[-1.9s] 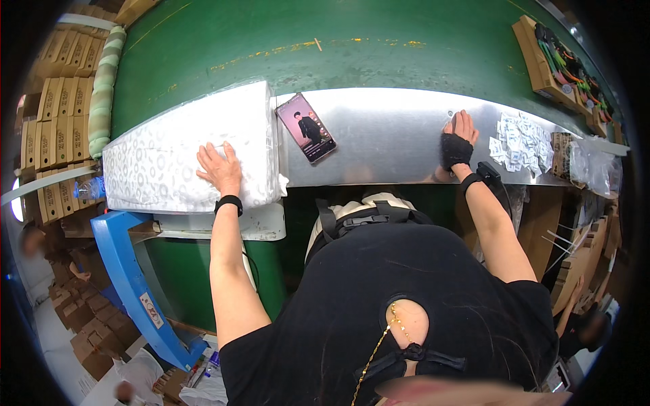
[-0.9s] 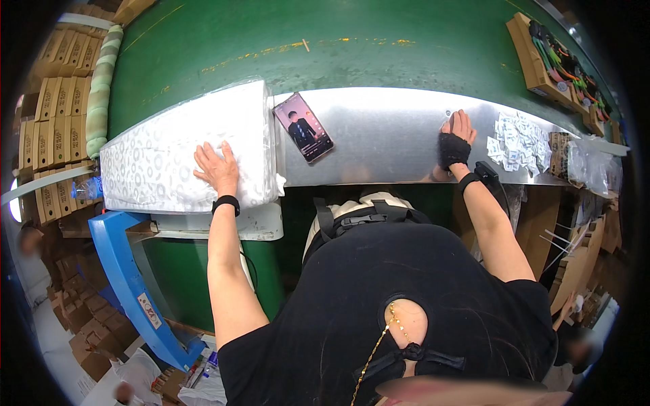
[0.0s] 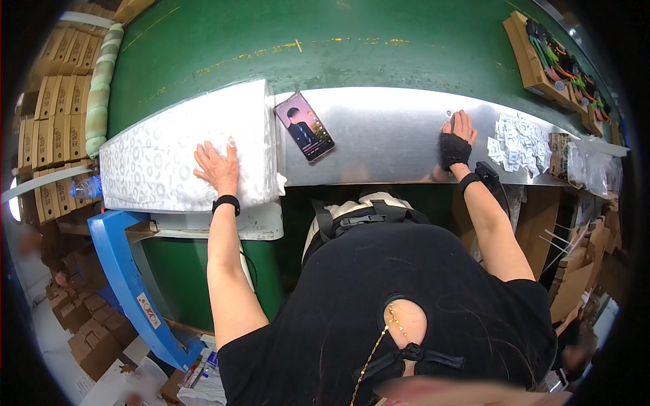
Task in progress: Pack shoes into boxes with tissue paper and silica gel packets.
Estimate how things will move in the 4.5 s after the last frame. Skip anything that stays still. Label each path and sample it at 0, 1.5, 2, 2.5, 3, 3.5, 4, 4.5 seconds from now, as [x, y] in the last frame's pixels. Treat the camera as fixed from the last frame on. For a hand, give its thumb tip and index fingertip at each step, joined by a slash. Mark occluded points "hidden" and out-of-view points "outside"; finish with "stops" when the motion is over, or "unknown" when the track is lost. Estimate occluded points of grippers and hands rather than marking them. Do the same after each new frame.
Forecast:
left hand: [232, 144]/[206, 143] [229, 146]/[207, 143] [225, 148]/[206, 143] [232, 143]/[206, 142] [232, 146]/[206, 143] [228, 146]/[206, 142] [215, 147]/[198, 144] [211, 126]/[198, 118]
right hand: [450, 125]/[457, 114] [450, 125]/[457, 114] [450, 125]/[457, 114] [450, 125]/[458, 114] [450, 125]/[458, 114] [450, 125]/[458, 115] [440, 125]/[449, 115] [480, 151]/[483, 140]

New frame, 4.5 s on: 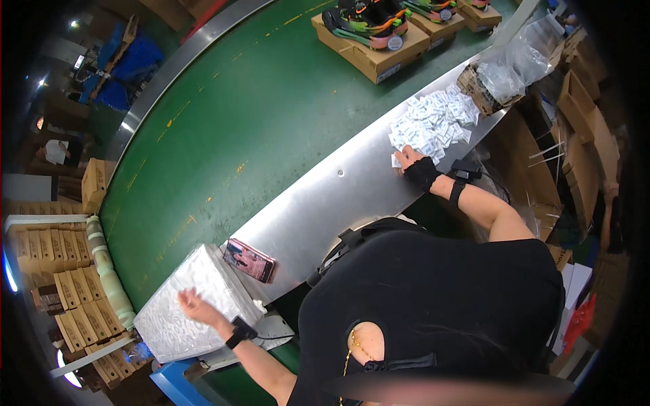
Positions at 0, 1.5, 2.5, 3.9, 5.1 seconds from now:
brown 361 kids shoebox: [372, 49] [372, 49] [346, 42] [299, 95] [300, 108]
black and green sneaker: [361, 25] [344, 36] [349, 213] stops
black and green sneaker: [384, 10] [360, 16] [320, 190] stops
white silica gel packet: [396, 159] [311, 235] [308, 168] [240, 169] [280, 143]
left hand: [190, 295]/[180, 292] [316, 231]/[323, 234] [311, 168]/[314, 177] [255, 167]/[242, 162] [230, 298]/[215, 303]
right hand: [402, 165]/[398, 154] [373, 46]/[368, 32] [341, 98]/[335, 90] [400, 35]/[392, 34] [404, 73]/[402, 63]

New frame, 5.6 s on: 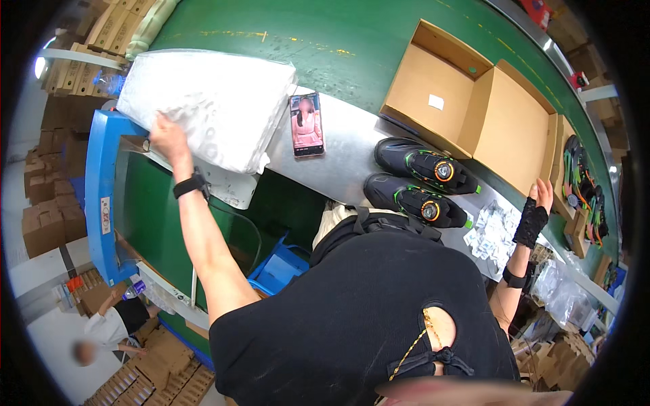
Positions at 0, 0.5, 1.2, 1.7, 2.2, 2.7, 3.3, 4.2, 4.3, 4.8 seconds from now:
brown 361 kids shoebox: [473, 117] [541, 155] [541, 155] [488, 142] [480, 91] [480, 91] [480, 91] [474, 80] [474, 81] [437, 60]
black and green sneaker: [416, 201] [416, 201] [416, 201] [411, 202] [473, 96] [419, 108] hidden hidden hidden hidden
black and green sneaker: [427, 165] [427, 165] [427, 165] [427, 165] [427, 165] [427, 165] [421, 158] [432, 74] [437, 75] hidden
patterned white tissue sheet: [208, 107] [355, 70] [492, 105] [489, 113] [501, 102] [492, 79] [493, 82] [493, 82] [493, 82] hidden
left hand: [164, 112]/[172, 116] [474, 76]/[461, 70] [365, 77]/[339, 64] [381, 76]/[377, 84] [364, 75]/[362, 71] [441, 92]/[435, 75] [404, 167]/[418, 131] [437, 75]/[422, 90] [438, 75]/[425, 90] [393, 78]/[378, 77]
right hand: [533, 185]/[539, 179] [444, 163]/[441, 130] [560, 196]/[556, 193] [427, 235]/[433, 228] [491, 133]/[481, 141] [433, 110]/[432, 109] [453, 175]/[447, 169] [465, 138]/[455, 139] [467, 134]/[461, 135] [463, 134]/[459, 110]

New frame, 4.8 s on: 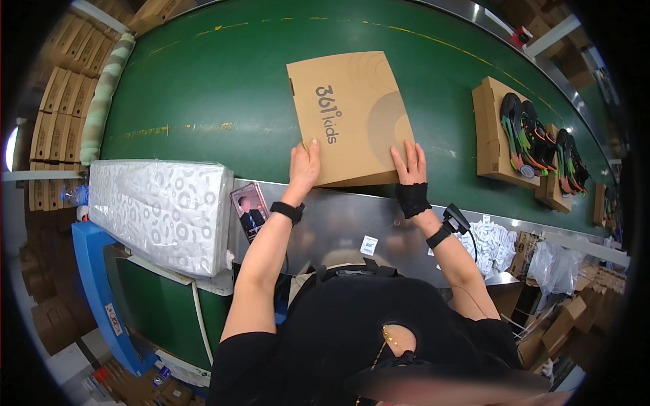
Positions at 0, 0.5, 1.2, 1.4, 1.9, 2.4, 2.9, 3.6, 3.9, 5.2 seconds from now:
brown 361 kids shoebox: [350, 120] [331, 150] [159, 345] [159, 345] [159, 345] hidden hidden hidden hidden hidden
brown 361 kids shoebox: [500, 137] [500, 137] [500, 137] [500, 137] [500, 137] [470, 151] [433, 145] [433, 145] [429, 141] [411, 140]
black and green sneaker: [518, 135] [518, 135] [518, 135] [518, 135] [518, 135] [518, 135] [434, 137] [361, 266] [358, 257] [358, 257]
black and green sneaker: [537, 137] [537, 137] [537, 137] [537, 137] [537, 137] [537, 137] [467, 137] [367, 230] [361, 224] [361, 224]
white silica gel packet: [369, 245] [369, 245] [367, 248] [359, 244] [345, 230] [340, 235] [333, 236] [359, 196] [363, 185] [370, 162]
left hand: [319, 141]/[307, 141] [276, 161]/[291, 157] [180, 274]/[190, 259] [329, 250]/[324, 230] [346, 233]/[347, 236] [340, 235]/[342, 239] [329, 240]/[332, 242] [349, 214]/[345, 212] [357, 193]/[352, 192] [190, 217]/[184, 212]
right hand: [408, 170]/[395, 150] [414, 182]/[406, 150] [375, 249]/[369, 243] [368, 251]/[367, 245] [450, 180]/[448, 182] [439, 173]/[433, 178] [457, 159]/[465, 158] [397, 257]/[401, 250] [411, 210]/[417, 187] [440, 221]/[433, 224]

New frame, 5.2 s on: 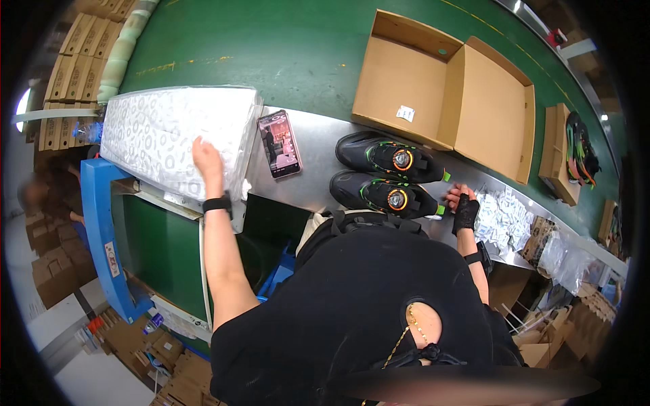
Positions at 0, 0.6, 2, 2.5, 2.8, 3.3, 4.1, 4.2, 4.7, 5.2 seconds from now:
brown 361 kids shoebox: [447, 99] [447, 99] [447, 99] [447, 99] [414, 133] [430, 69] stops
black and green sneaker: [384, 195] [384, 195] [384, 195] [384, 195] [384, 195] [385, 172] [376, 101] [376, 101] hidden hidden
black and green sneaker: [391, 157] [391, 157] [391, 157] [391, 157] [391, 157] [391, 157] [391, 157] [386, 147] [404, 158] [375, 79]
patterned white tissue sheet: [178, 137] [177, 140] [368, 70] [454, 85] [449, 87] [458, 91] [428, 59] [422, 63] [417, 72] [417, 72]
left hand: [211, 143]/[204, 139] [207, 149]/[205, 150] [486, 81]/[474, 55] [339, 71]/[310, 60] [315, 69]/[321, 87] [329, 80]/[325, 79] [386, 57]/[372, 37] [378, 48]/[367, 38] [392, 166]/[386, 123] [367, 108]/[356, 94]
right hand: [464, 184]/[457, 186] [464, 185]/[457, 187] [468, 85]/[467, 77] [546, 162]/[545, 176] [523, 175]/[531, 175] [417, 199]/[424, 194] [411, 138]/[415, 128] [413, 166]/[420, 153] [418, 172]/[427, 166] [469, 117]/[473, 102]

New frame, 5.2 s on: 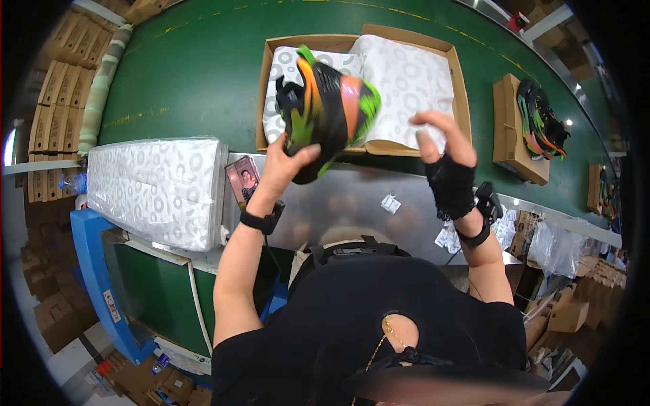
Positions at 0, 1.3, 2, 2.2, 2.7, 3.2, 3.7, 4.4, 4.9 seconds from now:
brown 361 kids shoebox: [364, 93] [357, 94] [131, 243] [152, 351] [152, 351] [152, 351] hidden hidden hidden
brown 361 kids shoebox: [516, 134] [516, 134] [516, 134] [516, 134] [516, 134] [505, 129] [454, 127] [421, 131] [421, 131]
pair of black and green sneakers: [541, 121] [541, 121] [541, 121] [541, 121] [541, 121] [541, 121] [483, 112] [446, 115] [370, 209]
white silica gel packet: [391, 204] [391, 204] [392, 199] [391, 202] [380, 223] [350, 226] [344, 221] [323, 220] [290, 208]
left hand: [317, 147]/[308, 132] [317, 108]/[324, 111] [137, 277]/[146, 251] [160, 260]/[174, 244] [375, 220]/[373, 222] [350, 221]/[346, 226] [344, 222]/[342, 221] [324, 218]/[322, 218] [293, 207]/[295, 208]
right hand: [416, 140]/[418, 124] [416, 150]/[397, 124] [399, 209]/[391, 194] [395, 209]/[393, 202] [383, 222]/[380, 205] [506, 137]/[498, 141] [442, 141]/[437, 149] [421, 125]/[437, 98] [424, 227]/[429, 214]

